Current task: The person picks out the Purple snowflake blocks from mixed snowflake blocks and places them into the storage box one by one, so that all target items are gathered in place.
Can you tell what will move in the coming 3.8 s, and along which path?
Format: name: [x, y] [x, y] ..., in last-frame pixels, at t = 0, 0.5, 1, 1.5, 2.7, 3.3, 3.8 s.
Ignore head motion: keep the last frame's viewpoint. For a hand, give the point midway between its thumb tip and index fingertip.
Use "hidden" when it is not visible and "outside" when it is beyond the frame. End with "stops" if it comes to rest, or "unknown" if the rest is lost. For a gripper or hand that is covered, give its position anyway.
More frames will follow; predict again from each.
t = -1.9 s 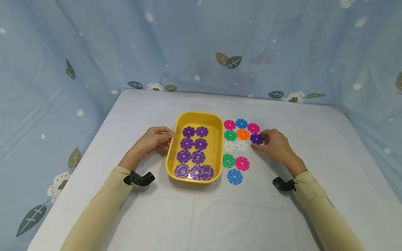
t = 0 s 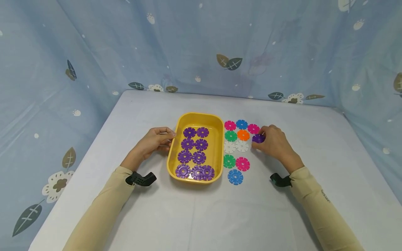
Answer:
purple snowflake block: [258, 139] [253, 136] [241, 135] [223, 138] [205, 152] [205, 157] [205, 158]
right hand: [256, 141] [250, 137] [237, 136] [217, 140] [200, 155] [201, 160] [203, 162]

